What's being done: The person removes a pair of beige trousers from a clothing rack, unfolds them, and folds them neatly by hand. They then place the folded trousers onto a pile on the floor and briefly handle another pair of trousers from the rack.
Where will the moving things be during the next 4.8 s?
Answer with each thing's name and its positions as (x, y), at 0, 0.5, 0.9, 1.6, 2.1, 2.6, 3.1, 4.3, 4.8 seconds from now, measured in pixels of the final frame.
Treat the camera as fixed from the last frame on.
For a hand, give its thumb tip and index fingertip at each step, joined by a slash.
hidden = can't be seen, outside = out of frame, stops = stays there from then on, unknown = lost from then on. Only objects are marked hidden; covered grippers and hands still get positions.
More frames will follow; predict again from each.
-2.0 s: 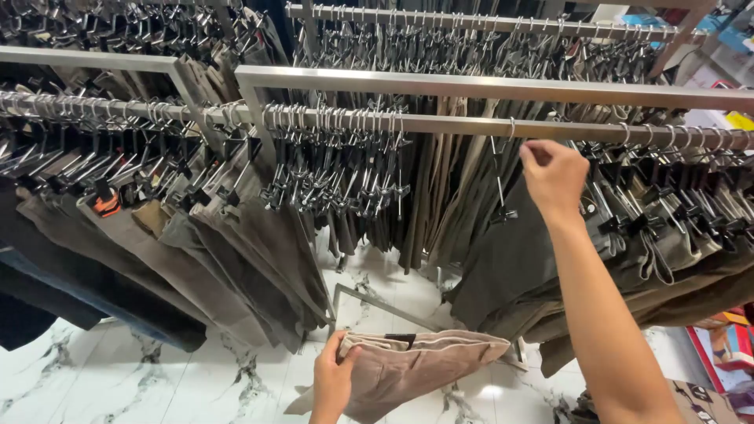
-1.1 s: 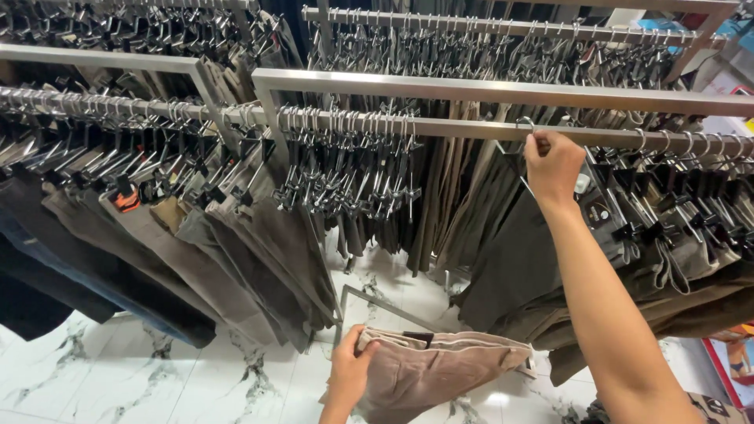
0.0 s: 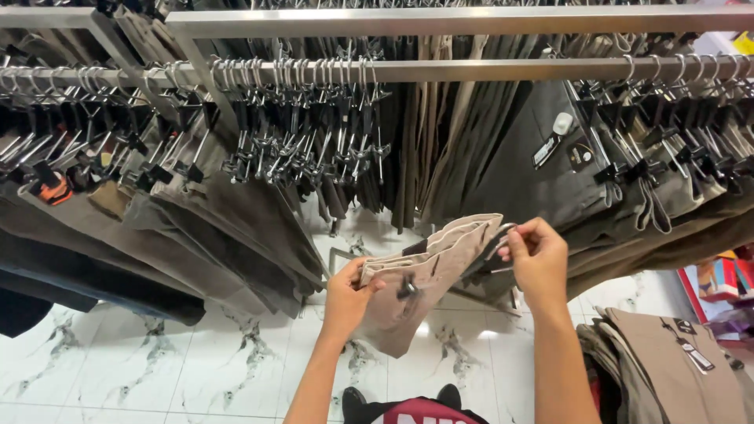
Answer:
beige trousers: (424, 277) (415, 301) (411, 298) (399, 317) (401, 321) (412, 317) (409, 307) (419, 305) (421, 303)
black and metal clip hanger: (477, 266) (469, 269) (464, 265) (435, 305) (438, 305) (431, 312) (449, 289) (454, 267) (454, 265)
left hand: (388, 282)/(377, 265) (402, 294)/(386, 263) (397, 293)/(385, 264) (402, 291)/(396, 273) (411, 297)/(403, 275) (409, 296)/(414, 284) (388, 294)/(393, 288) (400, 279)/(409, 276) (416, 276)/(411, 274)
right hand: (512, 233)/(514, 233) (501, 229)/(499, 233) (496, 231)/(493, 232) (410, 287)/(408, 267) (420, 293)/(423, 275) (436, 288)/(432, 273) (457, 285)/(461, 270) (437, 274)/(436, 265) (436, 277)/(433, 265)

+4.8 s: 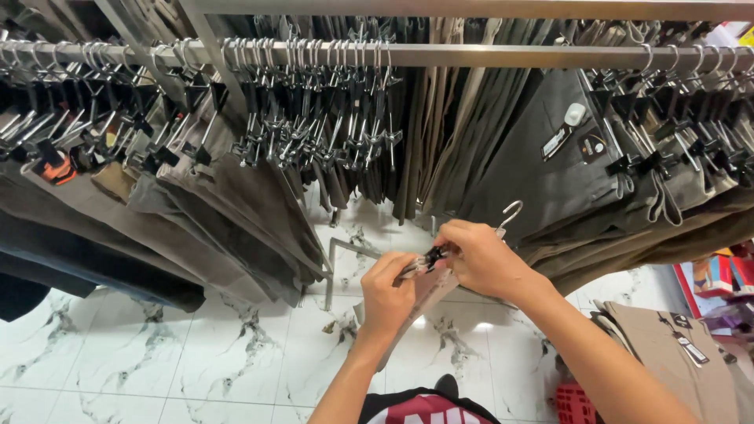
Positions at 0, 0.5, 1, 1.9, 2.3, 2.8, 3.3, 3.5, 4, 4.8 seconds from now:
beige trousers: (429, 290) (425, 289) (414, 292) (424, 291) (418, 299) (438, 315) (427, 326) (425, 326) (429, 320) (434, 317)
black and metal clip hanger: (462, 253) (464, 251) (440, 258) (403, 250) (386, 257) (404, 261) (386, 278) (384, 279) (395, 276) (396, 272)
left hand: (424, 263)/(420, 261) (397, 267)/(392, 262) (355, 261)/(350, 253) (332, 267)/(332, 262) (350, 275)/(335, 257) (439, 284)/(439, 252) (434, 298)/(416, 283) (430, 283)/(417, 261) (428, 277)/(427, 256) (430, 266)/(428, 258)
right hand: (445, 264)/(442, 252) (547, 247)/(565, 206) (495, 273)/(501, 261) (500, 245)/(504, 230) (471, 252)/(471, 244) (464, 269)/(464, 259) (457, 270)/(455, 259) (450, 273)/(448, 260) (450, 271)/(449, 257) (457, 271)/(454, 265)

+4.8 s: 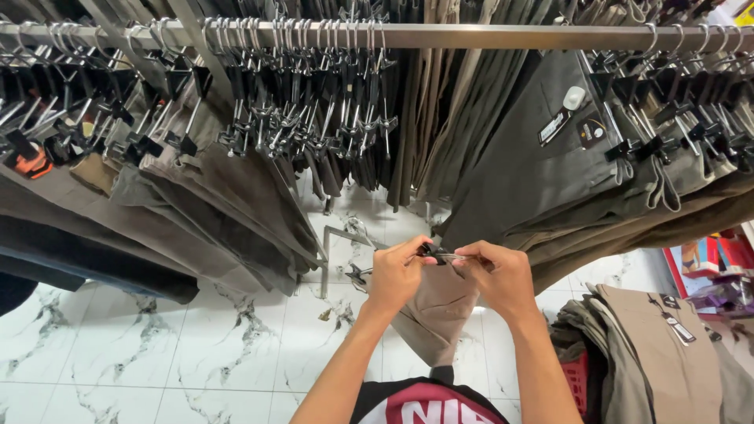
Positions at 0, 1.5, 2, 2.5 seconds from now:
beige trousers: (438, 306) (439, 277) (444, 305) (476, 338)
black and metal clip hanger: (398, 261) (431, 235) (449, 271) (496, 313)
left hand: (433, 255)/(432, 247) (363, 246)/(360, 245) (388, 283)/(380, 261) (424, 318)/(418, 304)
right hand: (461, 260)/(458, 254) (509, 263)/(522, 224) (515, 299)/(517, 282) (508, 281)/(526, 289)

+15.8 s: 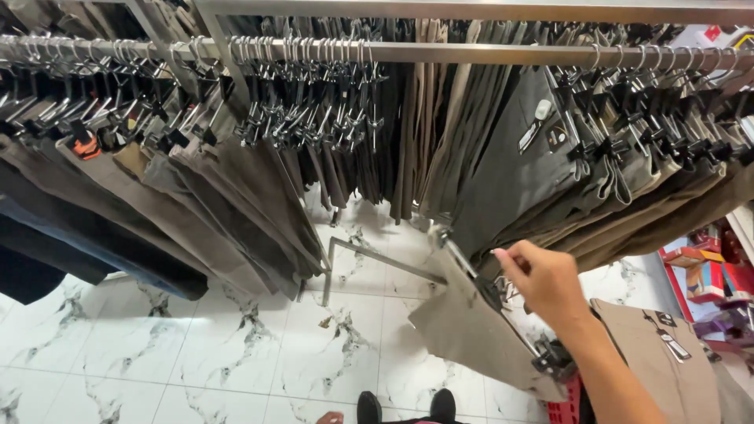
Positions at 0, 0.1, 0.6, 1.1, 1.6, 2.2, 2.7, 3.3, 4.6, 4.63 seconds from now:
beige trousers: (481, 330) (481, 308) (480, 324) (455, 298) (438, 288) (464, 305) (468, 286) stops
black and metal clip hanger: (492, 297) (506, 287) (491, 295) (462, 282) (475, 262) (482, 279) (498, 262) (510, 260) (502, 262) (499, 260)
right hand: (502, 256)/(511, 263) (521, 241)/(532, 254) (494, 255)/(505, 262) (497, 252)/(498, 255) (501, 241)/(508, 222) (509, 241)/(517, 250) (506, 248)/(514, 258) (524, 241)/(529, 250) (513, 245)/(520, 254) (506, 249)/(514, 259)

